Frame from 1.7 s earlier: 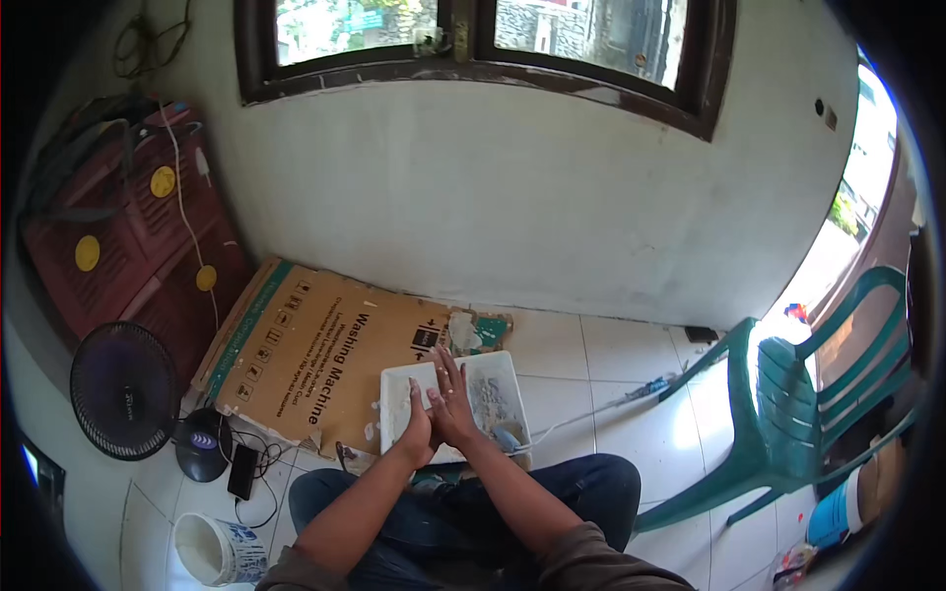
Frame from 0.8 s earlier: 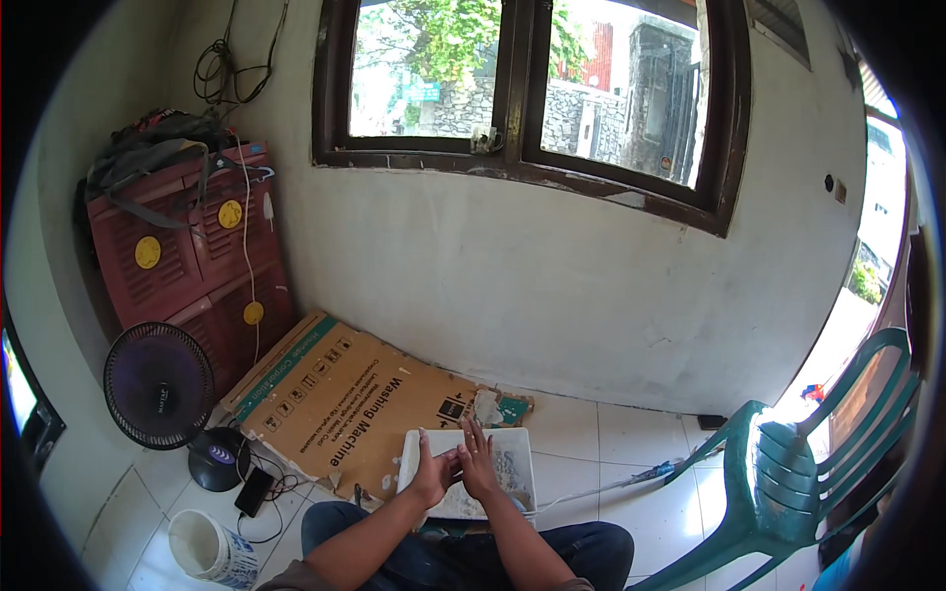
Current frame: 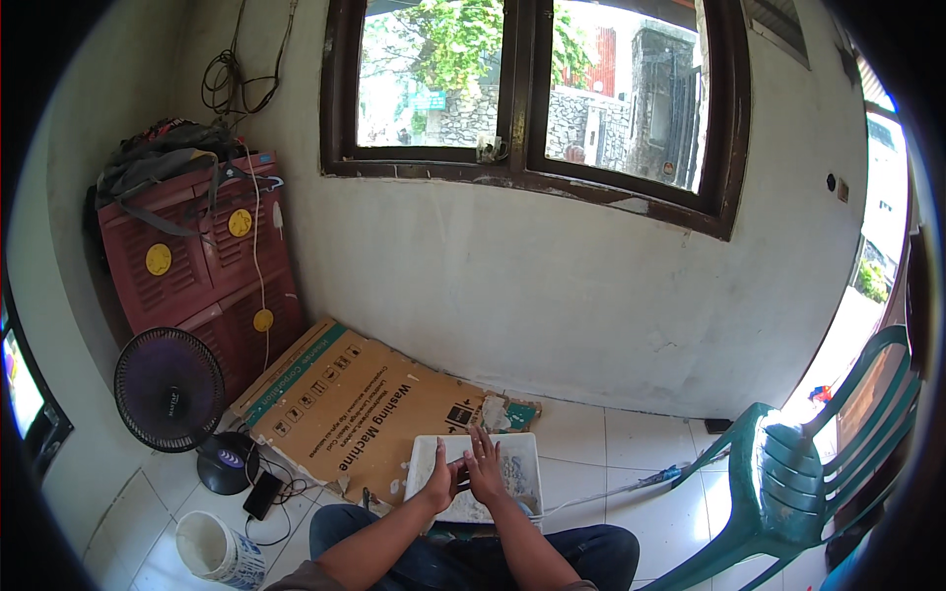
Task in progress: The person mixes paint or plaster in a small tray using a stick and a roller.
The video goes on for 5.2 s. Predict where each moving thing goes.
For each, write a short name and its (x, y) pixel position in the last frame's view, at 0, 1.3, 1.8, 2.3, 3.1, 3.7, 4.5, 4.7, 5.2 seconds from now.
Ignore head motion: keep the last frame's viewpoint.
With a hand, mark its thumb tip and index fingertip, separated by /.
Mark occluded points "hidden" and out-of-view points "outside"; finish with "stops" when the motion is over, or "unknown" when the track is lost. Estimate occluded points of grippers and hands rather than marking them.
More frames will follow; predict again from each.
small paint brush: hidden hidden hidden hidden hidden (438, 515) (467, 449) (459, 452) (472, 453)
left hand: (436, 440)/(481, 455) (445, 445)/(477, 458) (445, 444)/(474, 457) (448, 446)/(463, 451) (396, 436)/(446, 428) (337, 410)/(393, 399) (365, 447)/(356, 454) (382, 453)/(374, 459) (390, 457)/(381, 462)

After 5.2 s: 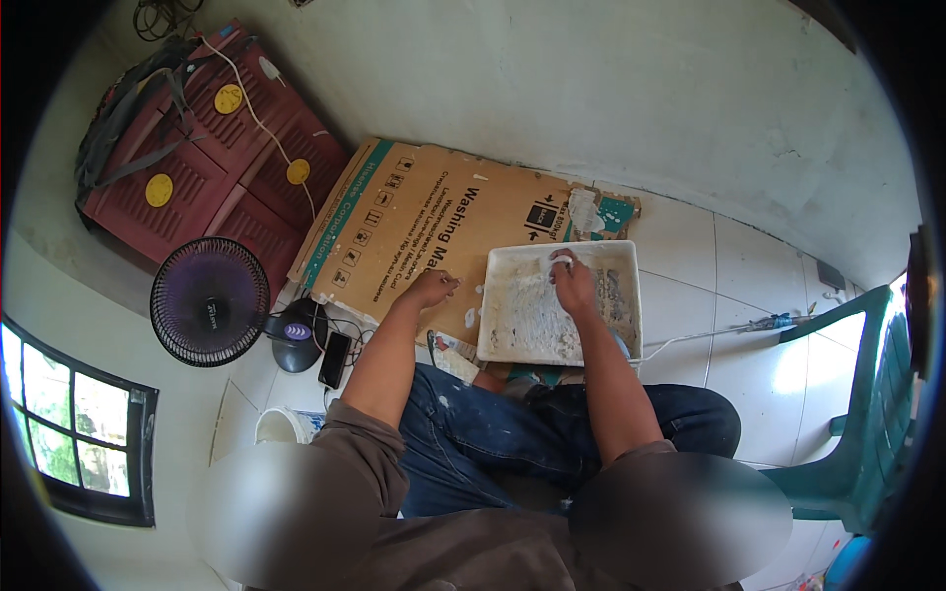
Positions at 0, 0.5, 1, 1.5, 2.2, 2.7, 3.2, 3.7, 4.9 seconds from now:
small paint brush: (556, 269) (538, 271) (558, 267) (566, 266) (565, 263) (545, 273) (564, 247) (547, 275) (544, 267)
left hand: (460, 282)/(452, 288) (462, 279)/(453, 287) (465, 283)/(455, 288) (474, 227)/(490, 238) (469, 228)/(488, 238) (473, 227)/(492, 239) (469, 227)/(488, 238) (481, 232)/(495, 243) (438, 306)/(434, 304)

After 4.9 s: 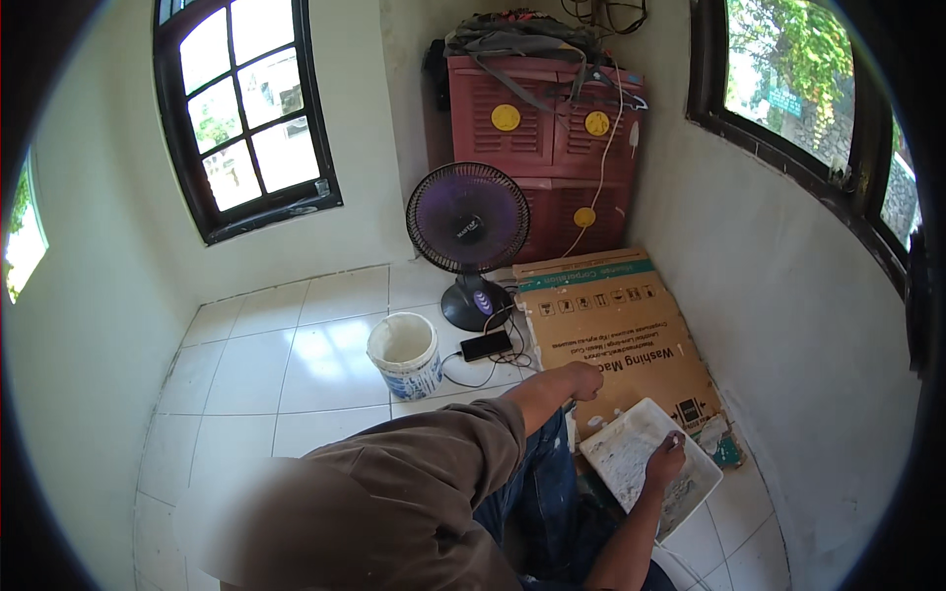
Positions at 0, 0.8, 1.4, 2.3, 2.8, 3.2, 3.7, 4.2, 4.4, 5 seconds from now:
small paint brush: (668, 442) (655, 444) (656, 440) (681, 462) (659, 432) (679, 447) (662, 448) (667, 446) (680, 455) (689, 461)
left hand: (592, 396)/(589, 392) (592, 403)/(590, 397) (591, 403)/(585, 397) (608, 418)/(602, 411) (585, 397)/(579, 390) stops
right hand: (670, 437)/(671, 434) (668, 432)/(660, 431) (658, 439)/(657, 437) (673, 467)/(677, 463) (657, 425)/(655, 427) (686, 437)/(680, 438) (676, 439)/(672, 441) (679, 441)/(672, 442) (685, 443)/(677, 449) (694, 446)/(689, 450)

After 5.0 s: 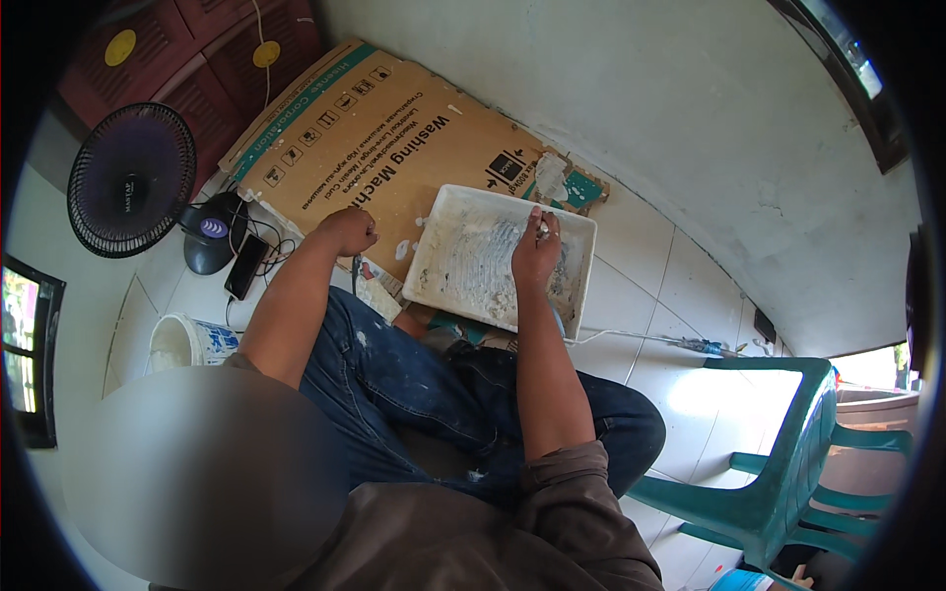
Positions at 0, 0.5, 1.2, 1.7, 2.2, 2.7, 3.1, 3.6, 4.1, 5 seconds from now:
small paint brush: (540, 229) (510, 228) (528, 229) (485, 230) (500, 227) (501, 225) (525, 224) (514, 223) (479, 223) (491, 219)
right hand: (534, 211)/(532, 216) (504, 214)/(502, 221) (515, 213)/(512, 221) (482, 219)/(480, 223) (500, 210)/(497, 220) (503, 212)/(493, 222) (520, 213)/(515, 212) (518, 216)/(521, 216) (476, 240)/(473, 224) (487, 228)/(489, 214)

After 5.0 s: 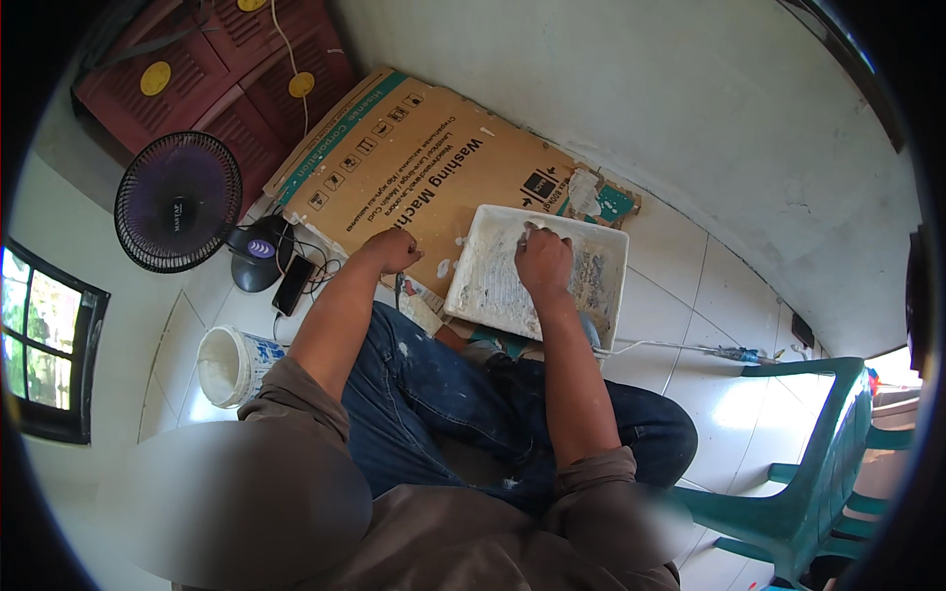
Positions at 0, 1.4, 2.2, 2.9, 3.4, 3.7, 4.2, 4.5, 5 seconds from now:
small paint brush: (528, 235) (526, 261) (576, 282) (554, 284) (518, 267) (516, 243) (502, 231) (492, 233) (474, 220)
blue paint roller with extension pole: (695, 349) (695, 349) (695, 349) (695, 349) (695, 349) (707, 352) (694, 316) (687, 283) (660, 290)
left hand: (420, 255)/(407, 257) (515, 282)/(513, 260) (547, 312)/(562, 281) (552, 297)/(544, 285) (564, 280)/(553, 267) (523, 256)/(512, 248) (509, 239)/(495, 236) (502, 241)/(489, 238) (486, 221)/(473, 218)
right hand: (524, 243)/(526, 230) (519, 260)/(528, 260) (596, 292)/(594, 280) (565, 290)/(559, 280) (664, 303)/(664, 294) (689, 363)/(692, 343) (668, 311)/(672, 307) (663, 274)/(664, 272) (637, 270)/(640, 266)

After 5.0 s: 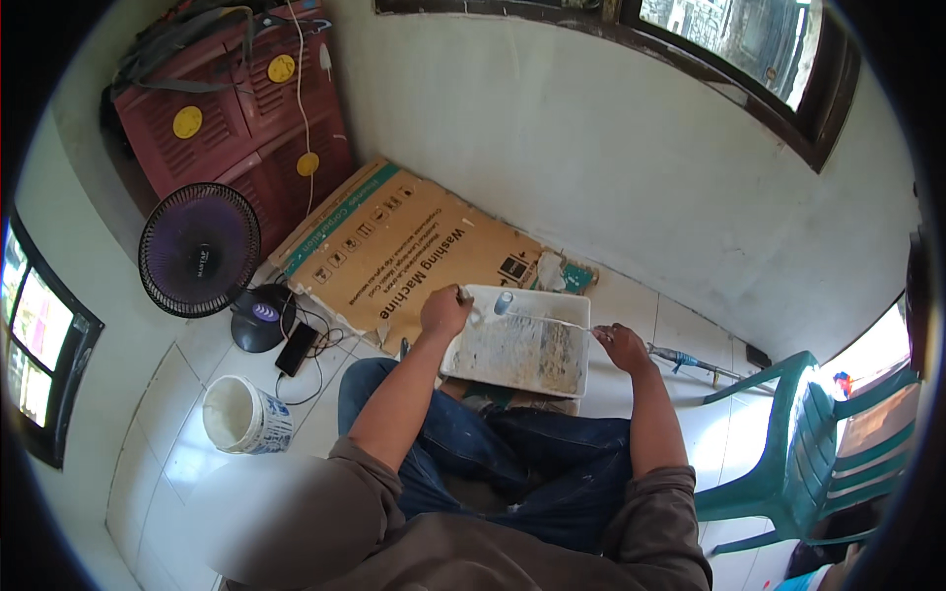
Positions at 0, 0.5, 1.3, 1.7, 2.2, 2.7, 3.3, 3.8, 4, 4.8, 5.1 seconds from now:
right hand: (598, 332)/(600, 329) (582, 341)/(590, 342) (582, 342)/(592, 347) (580, 347)/(592, 354) (585, 347)/(599, 353) (591, 350)/(606, 356) (598, 335)/(607, 341) (594, 337)/(604, 343) (595, 341)/(605, 345) (591, 345)/(604, 350) (586, 347)/(604, 343)

